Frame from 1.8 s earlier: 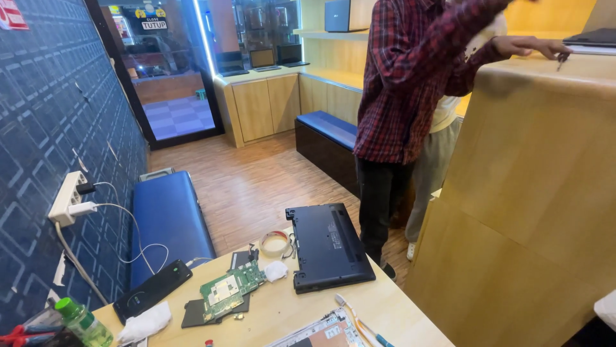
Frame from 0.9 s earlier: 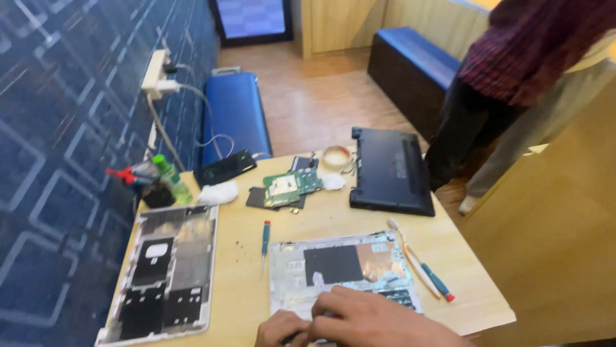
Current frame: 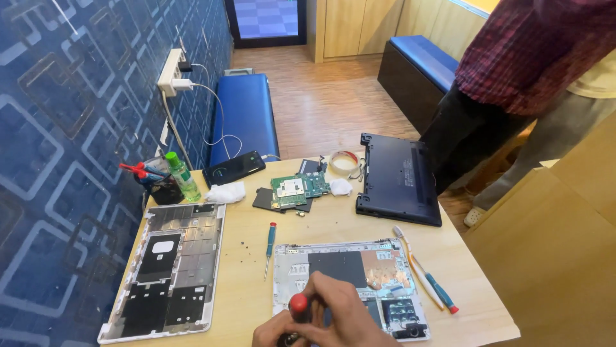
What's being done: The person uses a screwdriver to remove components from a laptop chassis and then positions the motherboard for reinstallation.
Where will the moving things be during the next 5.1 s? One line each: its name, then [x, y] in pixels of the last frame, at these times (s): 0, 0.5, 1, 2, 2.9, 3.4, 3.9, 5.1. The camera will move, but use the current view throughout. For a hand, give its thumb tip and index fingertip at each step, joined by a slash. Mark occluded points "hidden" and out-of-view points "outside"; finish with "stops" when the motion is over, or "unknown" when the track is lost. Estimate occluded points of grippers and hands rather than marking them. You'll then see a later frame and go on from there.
large red and black screwdriver: [298, 308] [297, 318] [321, 327] [425, 262] [417, 268] stops
small teal screwdriver with red cap: [269, 247] [269, 247] [269, 247] [269, 247] [269, 247] [269, 247] [269, 247] [256, 234]
right hand: [288, 325]/[304, 309] [289, 330]/[313, 325] [298, 341]/[314, 333] [421, 269]/[428, 261] [427, 273]/[426, 262] [429, 274]/[427, 265] [433, 274]/[430, 267] [430, 276]/[428, 270]

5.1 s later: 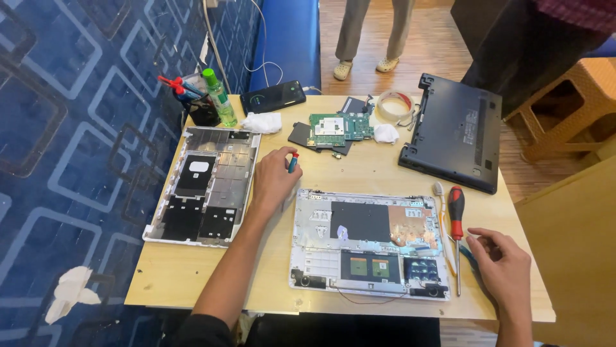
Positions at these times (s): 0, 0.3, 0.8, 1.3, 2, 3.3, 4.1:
small teal screwdriver with red cap: [292, 166] [278, 168] [269, 149] [289, 160] stops
left hand: [296, 166]/[296, 151] [283, 153]/[284, 136] [262, 143]/[246, 136] [278, 167]/[278, 161] [273, 180]/[271, 179] [285, 165]/[284, 172] [277, 172]/[277, 173]

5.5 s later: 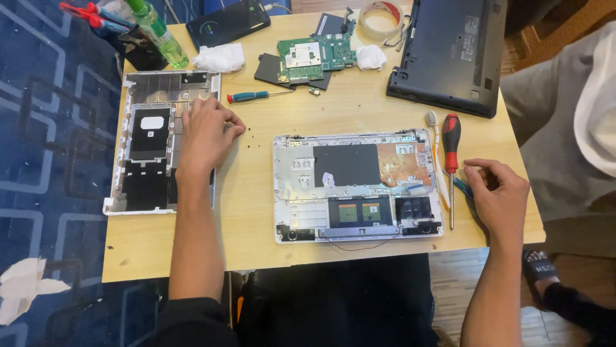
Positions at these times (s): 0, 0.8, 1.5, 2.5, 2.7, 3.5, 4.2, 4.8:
green laptop motherboard: [315, 57] [315, 57] [315, 57] [315, 57] [320, 57] [321, 46] [352, 178] [388, 151]
left hand: [244, 129]/[243, 131] [240, 123]/[240, 128] [241, 129]/[238, 131] [274, 88]/[272, 61] [307, 78]/[303, 45] [291, 58]/[293, 56] [316, 205]/[321, 200] [366, 155]/[350, 128]
right hand: [467, 167]/[464, 164] [467, 168]/[464, 165] [467, 169]/[464, 165] [467, 168]/[464, 166] [468, 168]/[463, 165] [467, 170]/[463, 167] [405, 186]/[396, 151] [438, 177]/[441, 163]

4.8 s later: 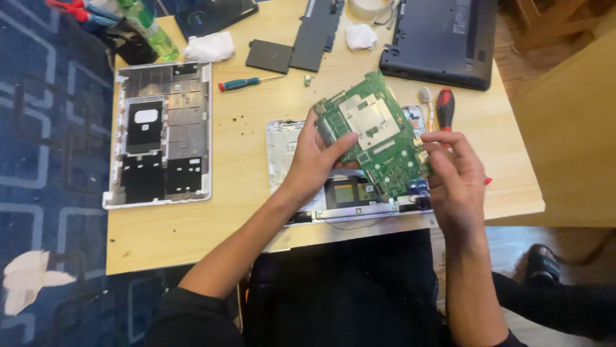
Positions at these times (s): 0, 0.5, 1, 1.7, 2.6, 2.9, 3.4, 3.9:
green laptop motherboard: [376, 133] [390, 118] [410, 113] [435, 140] [383, 86] [392, 103] [394, 110] [400, 122]
left hand: [354, 137]/[337, 112] [371, 112]/[364, 98] [395, 108]/[385, 86] [370, 124]/[385, 89] [364, 96]/[356, 98] [374, 103]/[368, 105] [371, 107]/[369, 109] [380, 115]/[378, 117]
right hand: [428, 156]/[430, 141] [422, 180]/[422, 165] [413, 173]/[419, 163] [488, 130]/[478, 129] [417, 177]/[427, 164] [410, 171]/[415, 161] [414, 179]/[413, 166] [425, 164]/[425, 157]

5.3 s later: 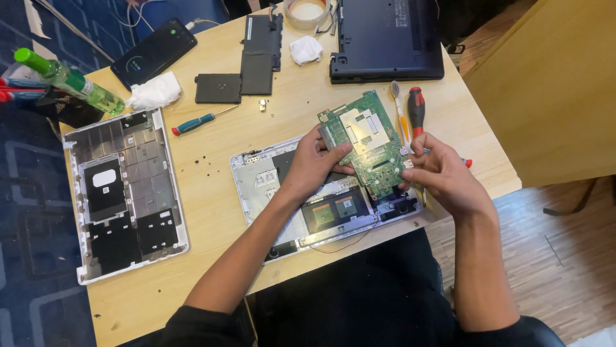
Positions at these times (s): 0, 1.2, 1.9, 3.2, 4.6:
green laptop motherboard: [367, 143] [371, 141] [378, 128] stops
left hand: [350, 144]/[342, 133] [385, 156]/[321, 94] [383, 156]/[338, 112] [380, 153]/[343, 113] [377, 163]/[345, 124]
right hand: [403, 173]/[415, 152] [385, 157]/[395, 145] [385, 149]/[396, 149] [390, 149]/[400, 150] [391, 155]/[401, 151]

